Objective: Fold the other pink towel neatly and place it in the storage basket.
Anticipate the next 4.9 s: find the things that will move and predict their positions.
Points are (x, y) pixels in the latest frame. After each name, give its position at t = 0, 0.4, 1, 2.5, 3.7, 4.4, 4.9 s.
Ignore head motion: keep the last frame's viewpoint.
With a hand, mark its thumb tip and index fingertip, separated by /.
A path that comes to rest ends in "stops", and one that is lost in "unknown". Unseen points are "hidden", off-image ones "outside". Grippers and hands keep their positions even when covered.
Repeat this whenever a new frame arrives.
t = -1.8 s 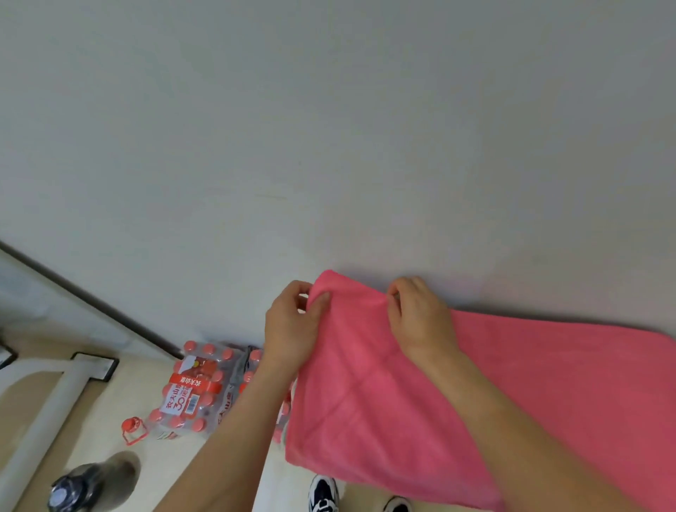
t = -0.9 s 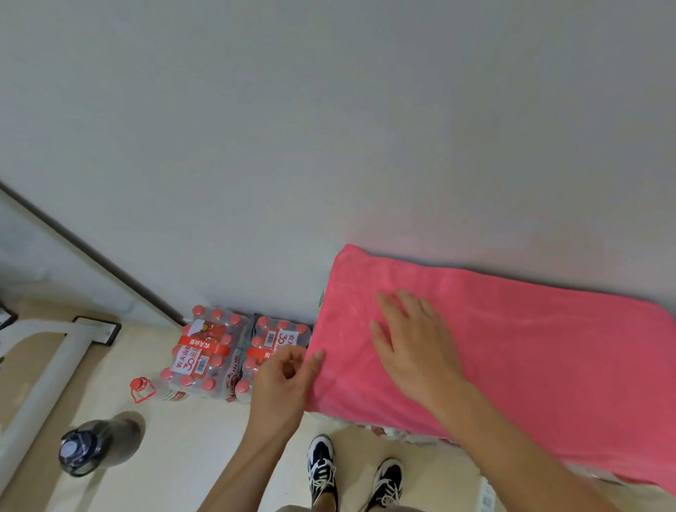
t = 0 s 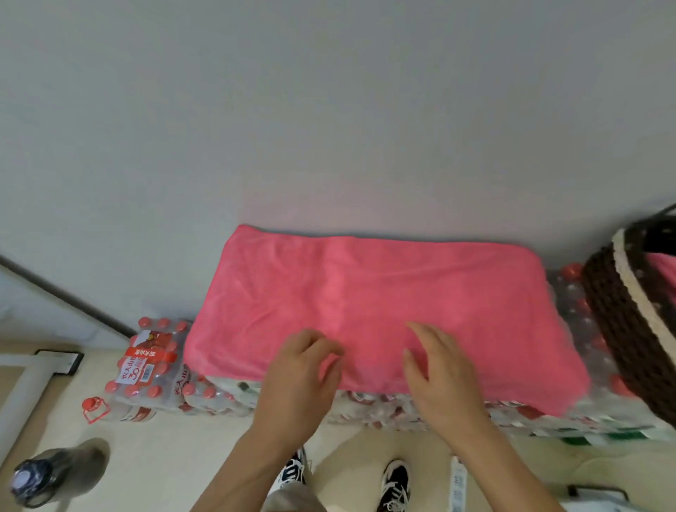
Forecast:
pink towel: (386, 315) (386, 315) (403, 322) (360, 312) (311, 271) (326, 322) (336, 260)
left hand: (329, 361)/(333, 352) (495, 417)/(503, 378) (576, 423)/(563, 417) (317, 328)/(328, 335) (217, 318)/(220, 304) (244, 290)/(257, 279) (237, 251)/(238, 226)
right hand: (398, 348)/(399, 315) (567, 390)/(584, 366) (582, 389)/(588, 387) (362, 243)/(352, 219) (223, 326)/(212, 324) (245, 297)/(216, 285) (265, 282)/(260, 266)

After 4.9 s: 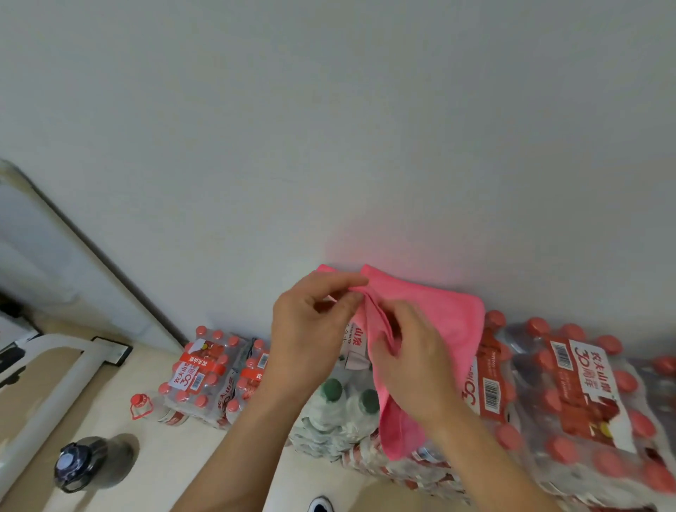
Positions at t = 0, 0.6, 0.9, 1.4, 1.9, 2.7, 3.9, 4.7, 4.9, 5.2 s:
pink towel: (428, 317) (464, 317) (547, 365) (483, 439) (607, 246) (452, 383) (473, 395) (492, 407) (521, 437) (533, 504)
left hand: (357, 301)/(368, 282) (348, 214)/(367, 199) (379, 218)/(397, 198) (351, 237)/(367, 222) (409, 161)/(427, 140) (351, 419)/(349, 403) (391, 472)/(380, 422) (425, 464)/(436, 457) (503, 444)/(513, 438) (528, 420)/(560, 415)
right hand: (368, 330)/(366, 315) (557, 312)/(546, 290) outside (656, 321)/(652, 315) outside (518, 496)/(518, 476) (550, 476)/(555, 475) (591, 445)/(591, 439) (550, 421)/(571, 410) (541, 431)/(557, 420)

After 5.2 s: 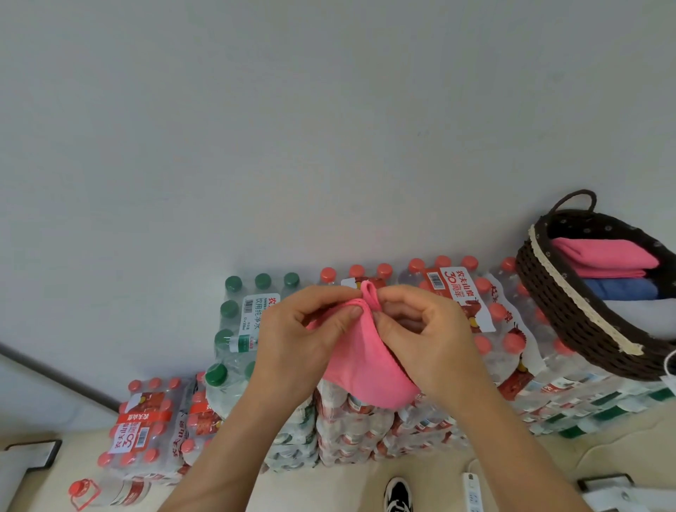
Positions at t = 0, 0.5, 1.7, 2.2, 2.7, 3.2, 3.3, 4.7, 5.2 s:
pink towel: (364, 359) (353, 371) (402, 356) (419, 224) (409, 300) (406, 301) (407, 302) (410, 303) (415, 272)
left hand: (358, 308)/(364, 292) (357, 313)/(351, 306) (367, 369)/(360, 378) (349, 267)/(347, 259) (362, 336)/(371, 330) (325, 331)/(337, 317) (324, 343)/(339, 329) (342, 295)/(335, 288) (336, 304)/(348, 290)
right hand: (366, 312)/(358, 294) (367, 312)/(361, 303) (405, 246)/(412, 235) (491, 222)/(484, 206) (487, 330)/(481, 321) (487, 333)/(481, 325) (487, 332)/(482, 324) (469, 276)/(463, 267) (491, 290)/(487, 283)

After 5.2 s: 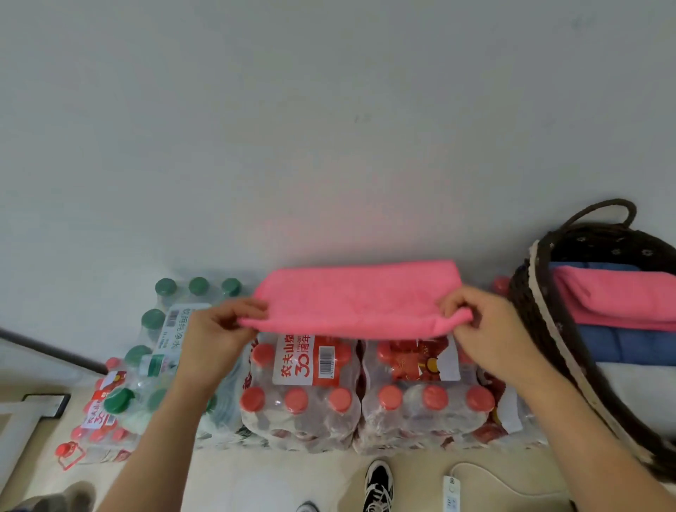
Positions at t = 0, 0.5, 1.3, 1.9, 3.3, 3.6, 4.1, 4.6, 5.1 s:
pink towel: (357, 301) (360, 350) (360, 351) (360, 350) (232, 351) (266, 324) (294, 338) stops
left hand: (256, 334)/(265, 321) (235, 373)/(271, 364) (280, 309)/(288, 302) (282, 308)/(273, 310) (172, 329)/(164, 328) (272, 344)/(279, 295) (282, 393)/(288, 350) (263, 396)/(285, 355) (281, 425)/(294, 397)
right hand: (456, 332)/(445, 329) (468, 367)/(442, 364) (415, 309)/(422, 309) (419, 309)/(419, 298) (228, 372)/(232, 331) (289, 293)/(268, 308) (324, 319)/(317, 307) (320, 316)/(335, 295) (317, 325)/(311, 293)

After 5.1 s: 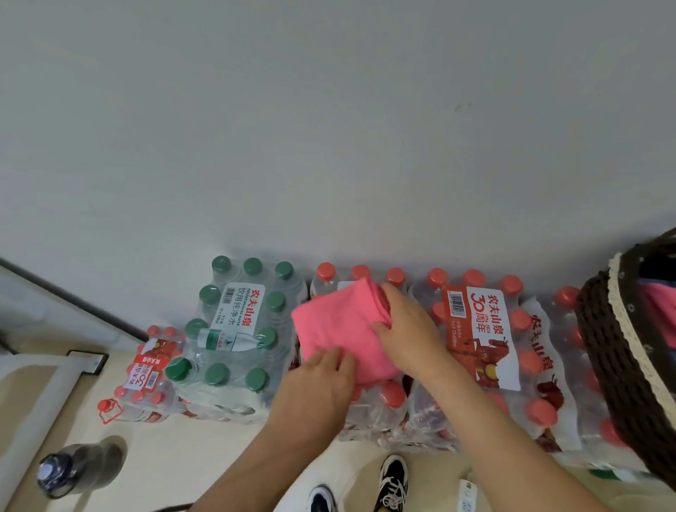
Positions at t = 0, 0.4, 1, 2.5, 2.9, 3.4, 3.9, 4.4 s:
pink towel: (346, 330) (336, 337) (349, 333) (359, 354) (344, 375) (476, 385) outside outside
left hand: (335, 412)/(349, 387) (360, 421)/(360, 365) (337, 378)/(340, 355) (319, 346)/(325, 317) (308, 342)/(311, 345) (404, 314)/(417, 340) outside outside
right hand: (375, 317)/(370, 284) (361, 322)/(335, 292) (359, 400)/(357, 364) (372, 348)/(379, 317) (379, 378)/(358, 349) (510, 358)/(491, 341) outside outside

